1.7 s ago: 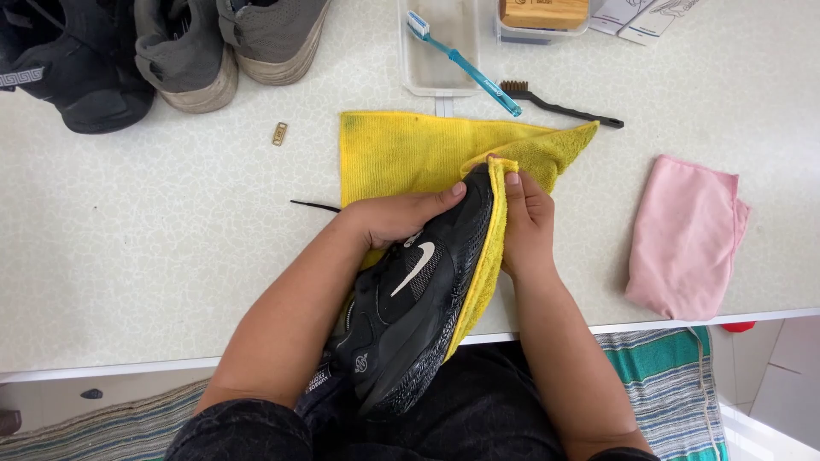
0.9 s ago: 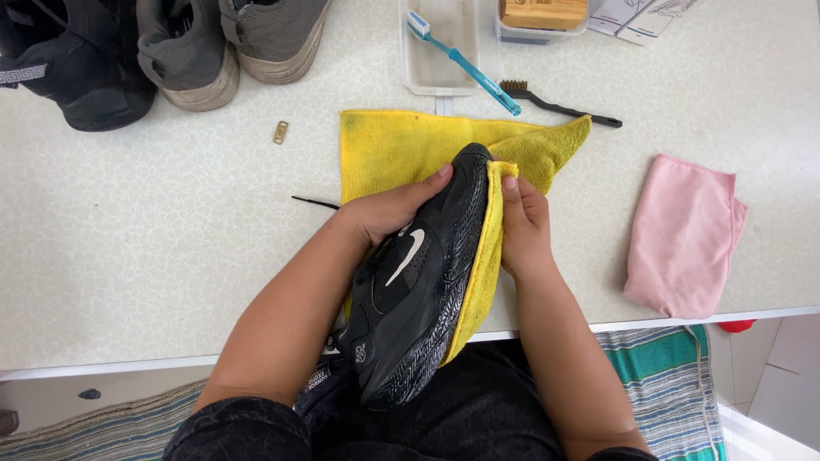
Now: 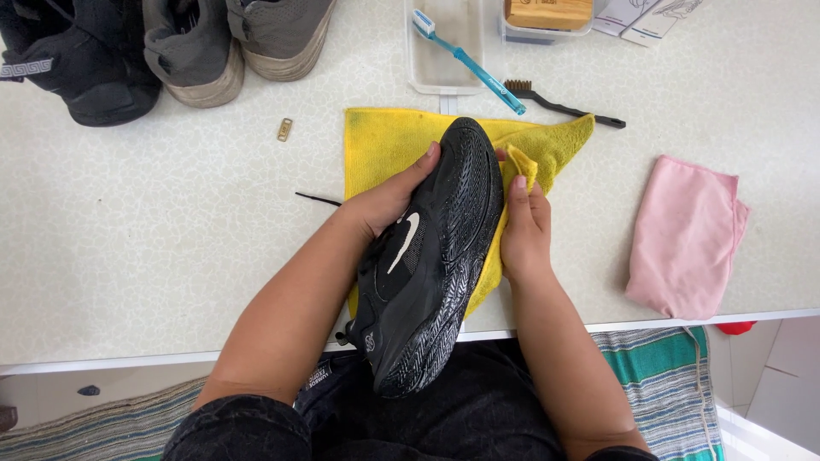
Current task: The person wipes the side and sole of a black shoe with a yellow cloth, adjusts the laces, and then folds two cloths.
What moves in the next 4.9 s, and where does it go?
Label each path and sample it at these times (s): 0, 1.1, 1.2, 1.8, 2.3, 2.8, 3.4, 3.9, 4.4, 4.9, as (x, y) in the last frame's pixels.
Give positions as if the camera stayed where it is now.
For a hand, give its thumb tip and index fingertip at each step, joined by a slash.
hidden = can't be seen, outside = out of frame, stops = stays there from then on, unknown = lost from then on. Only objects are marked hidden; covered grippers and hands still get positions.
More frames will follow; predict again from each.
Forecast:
yellow cloth: (510, 179) (507, 197) (507, 197) (508, 196) (509, 201) (509, 202) (514, 187) (512, 202) (512, 201) (512, 164)
right hand: (523, 176)/(498, 156) (512, 168)/(513, 165) (513, 167)/(509, 166) (513, 169)/(509, 176) (520, 171)/(504, 191) (522, 165)/(510, 188) (552, 167)/(557, 174) (514, 172)/(512, 186) (516, 167)/(511, 184) (510, 182)/(504, 204)

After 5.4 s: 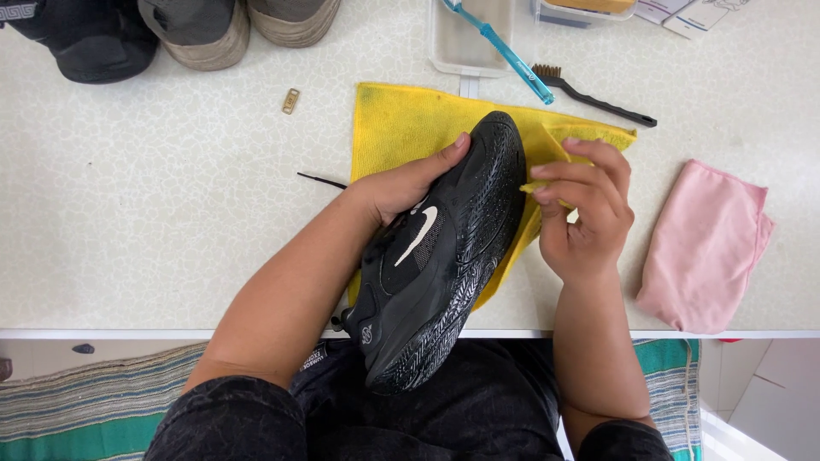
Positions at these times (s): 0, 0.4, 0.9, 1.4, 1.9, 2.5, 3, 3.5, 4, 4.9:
yellow cloth: (533, 159) (537, 163) (531, 172) (527, 170) (530, 174) (524, 174) (526, 178) (532, 183) (533, 184) (527, 198)
right hand: (539, 179)/(537, 196) (516, 194)/(509, 211) (515, 206)/(494, 230) (522, 190)/(506, 215) (508, 199)/(507, 220) (516, 198)/(500, 224) (498, 215)/(486, 243) (537, 206)/(547, 218) (541, 212)/(517, 235) (556, 169)/(524, 182)

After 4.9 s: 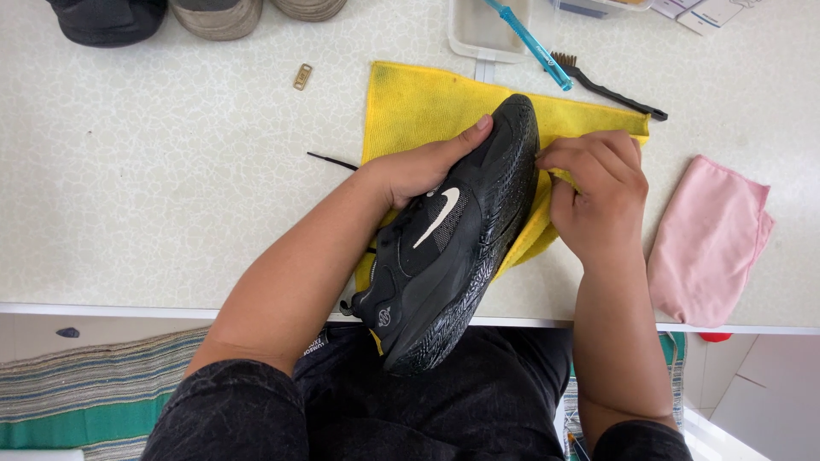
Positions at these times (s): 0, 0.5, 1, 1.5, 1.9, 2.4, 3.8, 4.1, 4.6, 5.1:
black Nike sneaker with white swoosh: (457, 238) (457, 240) (458, 241) (458, 242) (458, 241) (459, 241) (454, 225) (457, 225) (452, 217) (454, 217)
left hand: (505, 114)/(514, 169) (506, 119)/(515, 173) (507, 118)/(515, 174) (505, 122)/(512, 175) (507, 121)/(516, 177) (506, 122)/(517, 175) (474, 100)/(513, 147) (474, 101)/(513, 155) (465, 93)/(512, 132) (466, 93)/(510, 136)
right hand: (573, 155)/(541, 167) (556, 218)/(524, 233) (541, 227)/(515, 244) (528, 226)/(516, 247) (515, 232)/(517, 252) (514, 241)/(515, 249) (519, 237)/(533, 235) (520, 235)/(518, 238) (523, 249)/(532, 248) (517, 242)/(524, 243)

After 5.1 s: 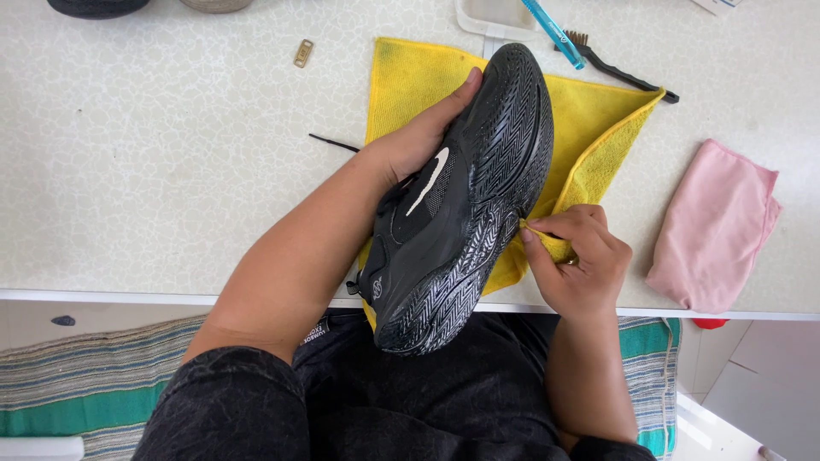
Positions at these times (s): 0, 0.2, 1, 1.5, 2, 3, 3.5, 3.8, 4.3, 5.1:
left hand: (478, 69)/(520, 117) (475, 67)/(519, 112) (485, 80)/(527, 130) (489, 82)/(525, 139) (490, 83)/(528, 133) (490, 82)/(528, 140) (489, 84)/(528, 136) (492, 82)/(531, 132) (491, 83)/(529, 139) (491, 84)/(530, 131)
right hand: (525, 227)/(533, 227) (520, 234)/(527, 232) (531, 222)/(536, 223) (513, 248)/(516, 246) (514, 244)/(526, 240) (508, 245)/(523, 237) (503, 253)/(522, 254) (490, 275)/(503, 274) (514, 250)/(524, 259) (507, 255)/(516, 267)

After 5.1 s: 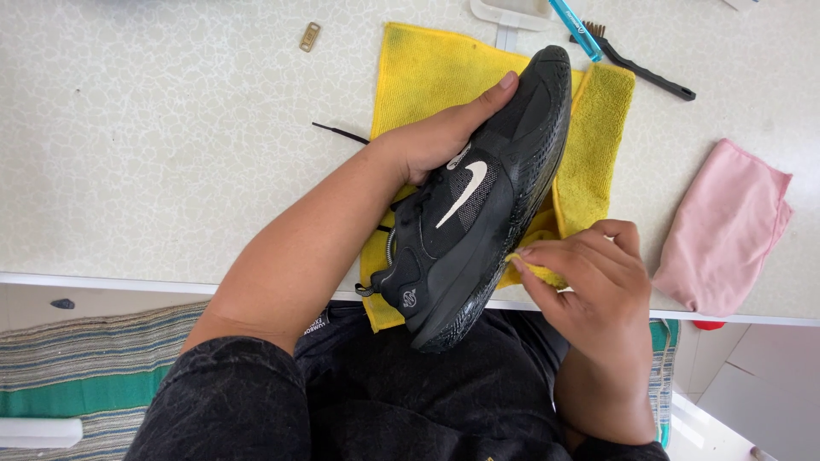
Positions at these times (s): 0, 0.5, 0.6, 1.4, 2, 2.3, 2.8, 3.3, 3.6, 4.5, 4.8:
right hand: (517, 253)/(526, 266) (511, 256)/(523, 266) (513, 255)/(525, 264) (513, 260)/(522, 270) (518, 251)/(528, 264) (519, 247)/(531, 255) (523, 240)/(537, 252) (509, 266)/(522, 276) (512, 263)/(524, 275) (528, 235)/(540, 242) (530, 235)/(541, 244)

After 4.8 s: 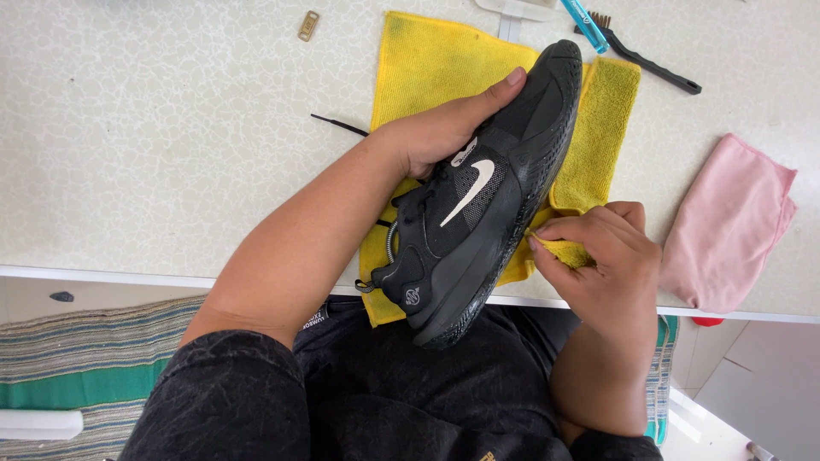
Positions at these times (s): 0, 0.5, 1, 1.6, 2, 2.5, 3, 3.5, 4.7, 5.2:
yellow cloth: (577, 168) (575, 168) (577, 170) (576, 171) (577, 172) (576, 172) (577, 173) (576, 173) (574, 180) (564, 190)
left hand: (517, 70)/(550, 128) (518, 71)/(548, 117) (521, 72)/(548, 129) (520, 74)/(549, 127) (524, 76)/(552, 128) (521, 77)/(551, 118) (524, 77)/(552, 118) (522, 78)/(552, 121) (504, 76)/(541, 107) (507, 125)/(542, 109)
right hand: (533, 230)/(543, 239) (528, 242)/(541, 244) (526, 246)/(536, 250) (522, 252)/(531, 254) (525, 250)/(533, 253) (526, 252)/(535, 257) (519, 258)/(524, 266) (522, 261)/(528, 267) (608, 84)/(611, 86) (542, 134)/(551, 132)

